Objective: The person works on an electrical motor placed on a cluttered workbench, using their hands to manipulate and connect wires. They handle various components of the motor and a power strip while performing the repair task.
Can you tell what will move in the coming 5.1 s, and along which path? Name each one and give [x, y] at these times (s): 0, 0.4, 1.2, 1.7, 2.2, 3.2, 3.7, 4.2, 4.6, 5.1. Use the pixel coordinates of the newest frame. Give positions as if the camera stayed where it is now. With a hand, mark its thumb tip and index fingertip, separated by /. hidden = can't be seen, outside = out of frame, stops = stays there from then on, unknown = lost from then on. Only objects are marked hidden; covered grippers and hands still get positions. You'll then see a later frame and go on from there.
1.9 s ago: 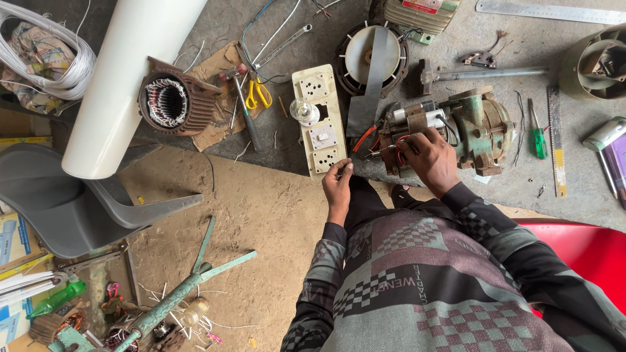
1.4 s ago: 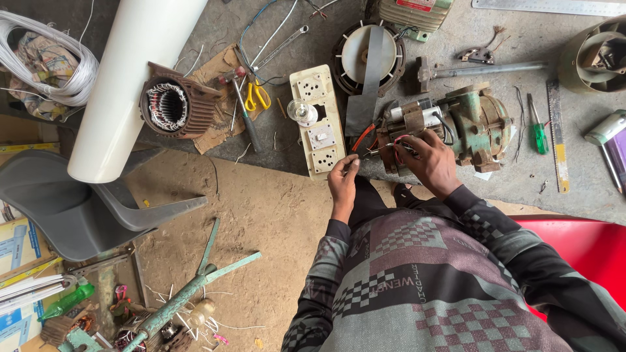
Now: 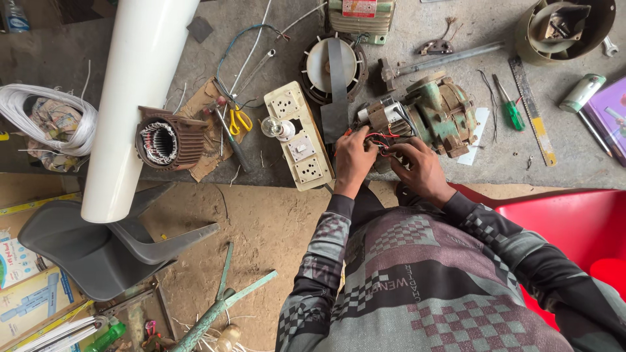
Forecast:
left hand: [374, 141]/[367, 127] [378, 143]/[376, 135] [379, 140]/[374, 135] [379, 142]/[373, 134] [376, 141]/[372, 136] [390, 153]/[386, 145] [381, 167]/[374, 158] [365, 164]/[359, 158] [391, 152]/[388, 144] [382, 144]/[380, 142]
right hand: [391, 161]/[389, 150] [396, 165]/[395, 153] [385, 147]/[393, 144] [388, 147]/[395, 143] [388, 148]/[395, 142] [400, 153]/[401, 138] [486, 131]/[490, 129] [489, 120]/[492, 120] [425, 152]/[428, 143] [403, 172]/[409, 155]

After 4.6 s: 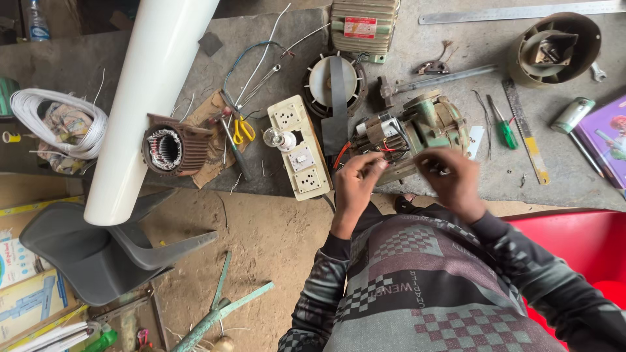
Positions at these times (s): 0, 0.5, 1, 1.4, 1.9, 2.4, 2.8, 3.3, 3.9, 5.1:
bunch of red and black motor wires: [387, 149] [384, 156] [384, 155] [379, 158] [379, 158] [379, 158] [382, 157] [374, 156] [371, 161] [382, 157]
left hand: [384, 164]/[382, 156] [377, 156]/[375, 154] [385, 148]/[383, 148] [385, 151]/[379, 147] [383, 152]/[376, 146] [381, 149]/[376, 145] [379, 152]/[373, 149] [365, 150]/[366, 145] [345, 156]/[343, 151] [371, 140]/[361, 125]
right hand: [417, 164]/[420, 156] [396, 183]/[402, 167] [445, 179]/[448, 178] [495, 161]/[500, 157] [473, 156]/[477, 152] [465, 137]/[471, 133] [389, 162]/[389, 152] [373, 157]/[375, 148] [370, 153]/[375, 148] [391, 133]/[388, 122]

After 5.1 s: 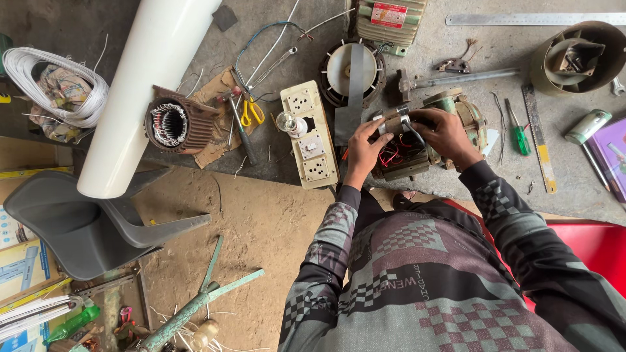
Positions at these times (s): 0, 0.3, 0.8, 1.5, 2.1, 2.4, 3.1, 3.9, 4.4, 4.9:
left hand: [393, 133]/[383, 116] [392, 139]/[376, 130] [394, 143]/[378, 121] [396, 142]/[372, 118] [397, 143]/[374, 115] [403, 139]/[373, 114] [405, 142]/[379, 112] [397, 150]/[391, 144] [400, 143]/[397, 138] [402, 144]/[399, 139]
right hand: [415, 126]/[412, 115] [428, 129]/[427, 119] [430, 130]/[429, 119] [429, 132]/[429, 121] [470, 197]/[465, 188] outside/[534, 342] outside [420, 165]/[413, 150] [407, 164]/[407, 147] [411, 165]/[409, 147]

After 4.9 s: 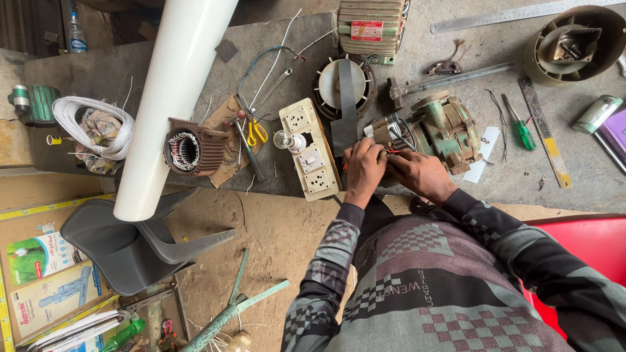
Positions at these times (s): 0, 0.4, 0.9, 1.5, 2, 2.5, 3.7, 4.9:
bunch of red and black motor wires: [390, 153] [388, 156] [389, 156] [383, 160] [384, 159] [391, 155] [382, 161] [378, 160]
left hand: [385, 153]/[381, 148] [381, 152]/[384, 147] [383, 149]/[387, 148] [376, 153]/[372, 152] [377, 153]/[375, 150] [387, 149]/[385, 150] [364, 162]/[363, 153] [371, 173]/[366, 170]
right hand: [392, 173]/[389, 156] [392, 171]/[389, 156] [395, 171]/[391, 155] [391, 166]/[389, 151] [392, 168]/[390, 152] [396, 170]/[393, 155] [399, 180]/[398, 166] [395, 191]/[396, 183]

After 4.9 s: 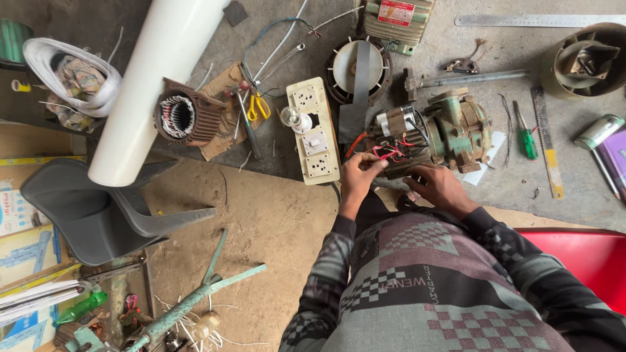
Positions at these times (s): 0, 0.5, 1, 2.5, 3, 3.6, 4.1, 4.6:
left hand: [388, 161]/[381, 157] outside [451, 351]/[466, 327] unknown
right hand: [408, 182]/[409, 175] [406, 178]/[405, 171] [423, 182]/[419, 171] [419, 183]/[416, 171] [419, 181]/[415, 171] [412, 194]/[406, 181] [426, 220]/[415, 207] [416, 216]/[408, 202]

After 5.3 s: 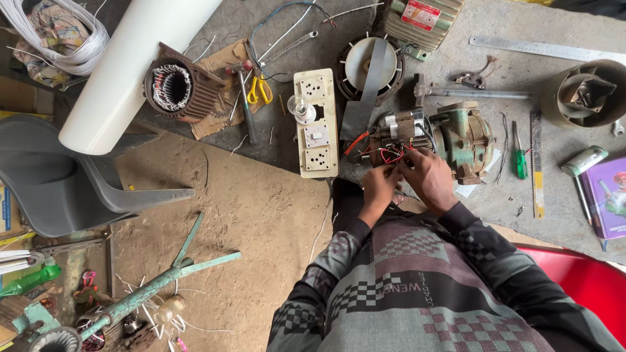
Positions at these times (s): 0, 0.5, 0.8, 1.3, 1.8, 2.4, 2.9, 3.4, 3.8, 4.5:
left hand: [401, 167]/[402, 173] [396, 172]/[397, 172] [406, 175]/[403, 166] [404, 172]/[401, 157] [403, 164]/[402, 156] [405, 172]/[399, 169] [404, 162]/[408, 177] [371, 165]/[361, 157] [358, 151]/[354, 139] [367, 160]/[365, 160]
right hand: [400, 164]/[407, 162] [403, 164]/[409, 156] [412, 153]/[416, 138] [409, 167]/[408, 157] [409, 165]/[407, 156] [409, 166]/[408, 158] [406, 162]/[413, 163] [402, 179]/[401, 170] [371, 201]/[373, 192] [373, 194]/[373, 188]

